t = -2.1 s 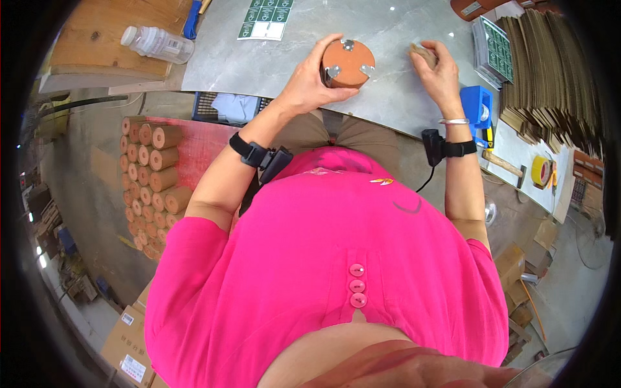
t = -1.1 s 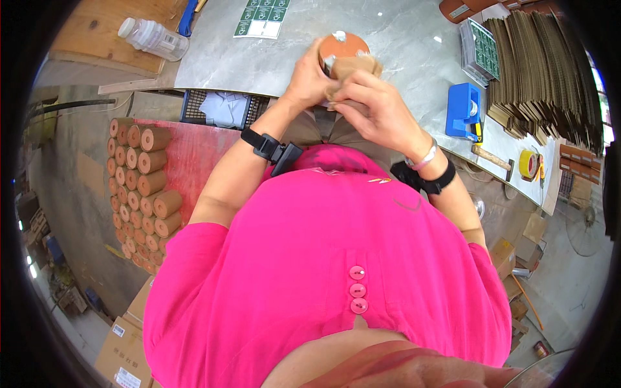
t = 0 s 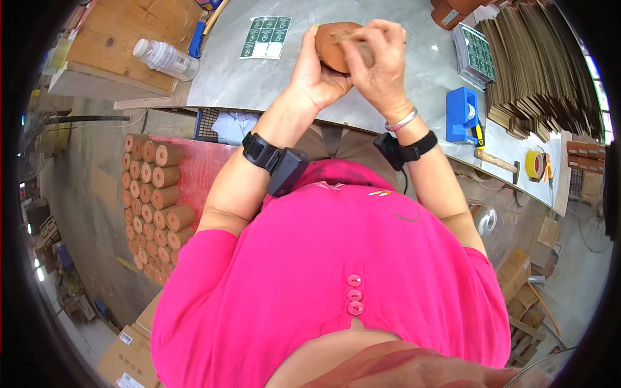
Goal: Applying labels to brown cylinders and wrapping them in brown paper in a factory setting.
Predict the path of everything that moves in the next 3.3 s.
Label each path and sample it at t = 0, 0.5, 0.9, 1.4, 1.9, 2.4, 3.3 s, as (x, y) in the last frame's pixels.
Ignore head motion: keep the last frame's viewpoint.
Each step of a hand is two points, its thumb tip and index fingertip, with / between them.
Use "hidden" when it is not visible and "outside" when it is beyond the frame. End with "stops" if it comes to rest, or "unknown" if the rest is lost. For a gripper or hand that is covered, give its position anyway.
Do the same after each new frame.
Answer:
brown cylinder with metal strips: (339, 48) (351, 77) (343, 62) (327, 62) (345, 79) (342, 76) (337, 75)
crumpled tan rag: (355, 45) (364, 50) (384, 78) (399, 102) (376, 34) (403, 50) (422, 93)
left hand: (312, 25)/(350, 33) (332, 44)/(358, 55) (320, 35)/(348, 45) (299, 38)/(335, 46) (324, 52)/(351, 63) (319, 50)/(355, 61) (304, 55)/(346, 66)
right hand: (349, 44)/(355, 36) (349, 45)/(355, 40) (342, 70)/(346, 68) (396, 102)/(399, 91) (370, 35)/(367, 27) (389, 46)/(391, 37) (418, 95)/(427, 84)

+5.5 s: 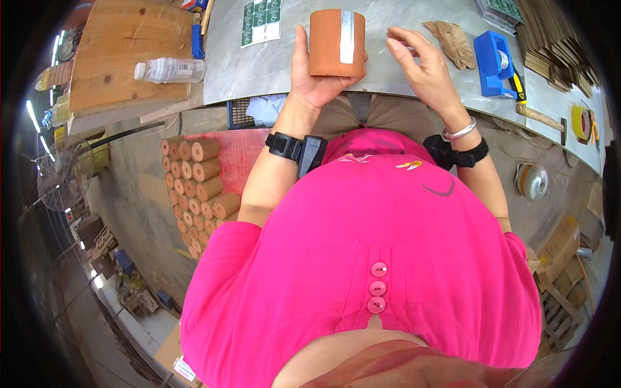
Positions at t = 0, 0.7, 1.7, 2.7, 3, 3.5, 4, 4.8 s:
brown cylinder with metal strips: (337, 44) (367, 21) (327, 26) stops
sheet of green labels: (260, 21) (261, 22) (329, 39) (310, 66) (308, 41) (311, 64) (314, 63) (252, 32)
single green label: hidden hidden hidden hidden (307, 1) hidden hidden (372, 15)
left hand: (296, 27)/(348, 24) (269, 24)/(243, 25) (317, 56)/(305, 43) (293, 61)/(296, 42) (260, 43)/(275, 23) (315, 54)/(316, 38) (319, 57)/(319, 42) (343, 31)/(330, 13)
right hand: (392, 45)/(395, 32) (362, 47)/(383, 11) (344, 35)/(344, 30) (338, 50)/(340, 43) (343, 43)/(344, 37) (329, 44)/(328, 33) (339, 39)/(337, 39) (388, 7)/(387, 18)

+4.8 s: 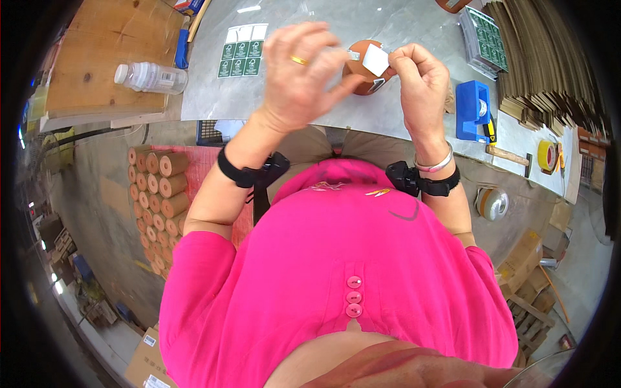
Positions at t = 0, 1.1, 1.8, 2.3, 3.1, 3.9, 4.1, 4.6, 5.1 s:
brown cylinder with metal strips: (365, 68) (364, 64) (367, 66) (368, 69) (386, 82) (326, 78) (321, 78) (327, 70) (329, 67)
single green label: (376, 60) (426, 70) (385, 72) (379, 70) hidden (320, 70) (315, 72) (325, 66) hidden
brown wrapping paper sheet: hidden hidden hidden hidden hidden hidden (558, 31) (359, 55) (340, 81)
left hand: (341, 68)/(336, 51) (381, 92)/(343, 42) (344, 44)/(369, 45) (348, 47)/(374, 50) (381, 72)/(382, 54) (313, 73)/(336, 68) (307, 75)/(328, 67) (313, 63)/(330, 58) (337, 92)/(325, 48)
right hand: (393, 54)/(388, 65) (432, 68)/(428, 74) (392, 66)/(391, 73) (384, 65)/(388, 73) (385, 70)/(402, 60) unknown

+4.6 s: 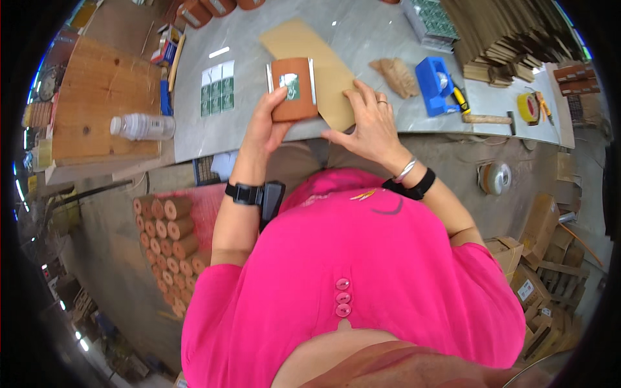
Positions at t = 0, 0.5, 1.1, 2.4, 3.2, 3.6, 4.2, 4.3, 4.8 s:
brown cylinder with metal strips: (292, 89) (292, 85) (310, 82) (309, 83) (307, 86) (318, 78) (331, 83) (335, 80) (347, 74)
brown wrapping paper sheet: (315, 68) (307, 96) (308, 96) (301, 78) (298, 71) (302, 70) (316, 72) (319, 70) (330, 69)
left hand: (277, 85)/(293, 78) (303, 105)/(285, 70) (315, 102)/(298, 64) (314, 89)/(313, 67) (319, 91)/(310, 70) (319, 85)/(312, 67) (327, 69)/(328, 63) (327, 65)/(329, 60) (330, 60)/(337, 62)
right hand: (334, 129)/(348, 92) (347, 132)/(333, 116) (346, 133)/(332, 117) (331, 89)/(332, 86) (321, 80)/(329, 73) (319, 75)/(325, 63) (331, 63)/(335, 59) (334, 58)/(337, 57) (347, 47)/(347, 50)

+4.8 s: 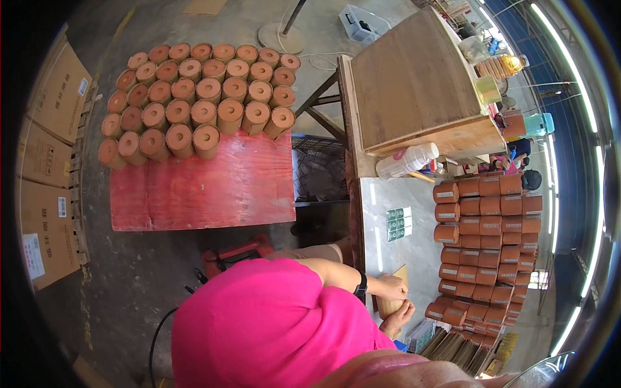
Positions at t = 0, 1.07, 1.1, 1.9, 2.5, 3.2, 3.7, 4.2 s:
brown cylinder with metal strips: (390, 304) (379, 285) stops
brown wrapping paper sheet: (393, 293) (386, 278) stops
left hand: (403, 297)/(399, 298) (392, 287)/(392, 287) (392, 286)/(392, 286) (390, 283)/(390, 282) stops
right hand: (409, 303)/(404, 301) (403, 287)/(400, 284) (402, 287)/(399, 284) (399, 289)/(397, 285) stops

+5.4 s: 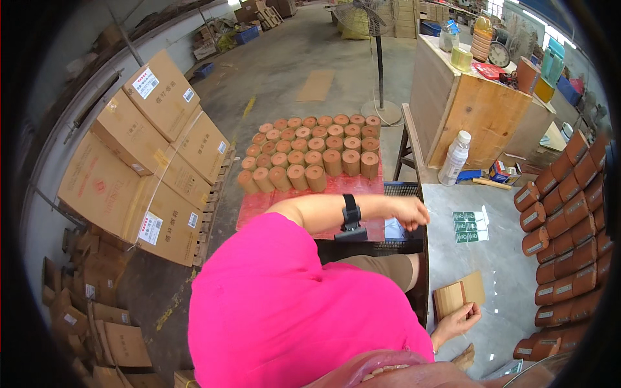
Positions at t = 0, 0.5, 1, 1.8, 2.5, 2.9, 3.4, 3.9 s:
brown cylinder with metal strips: (451, 300) (450, 298) (449, 300) (452, 302) (454, 301) (466, 289) (475, 296) (466, 302)
brown wrapping paper sheet: (459, 296) (459, 294) (458, 295) (460, 297) (464, 295) (465, 287) (475, 296) (466, 302)
left hand: (425, 222)/(426, 223) (452, 297)/(464, 280) (456, 300)/(461, 292) (452, 300)/(458, 292) (463, 291)/(461, 292) (475, 269)/(471, 269) (472, 294)/(472, 292) (472, 307)/(475, 293)
right hand: (472, 305)/(472, 304) (471, 306)/(473, 305) (470, 308)/(472, 307) (466, 304)/(471, 305) (455, 303)/(476, 300) (447, 296)/(476, 287) (481, 282)/(477, 284) (488, 302)/(478, 293)

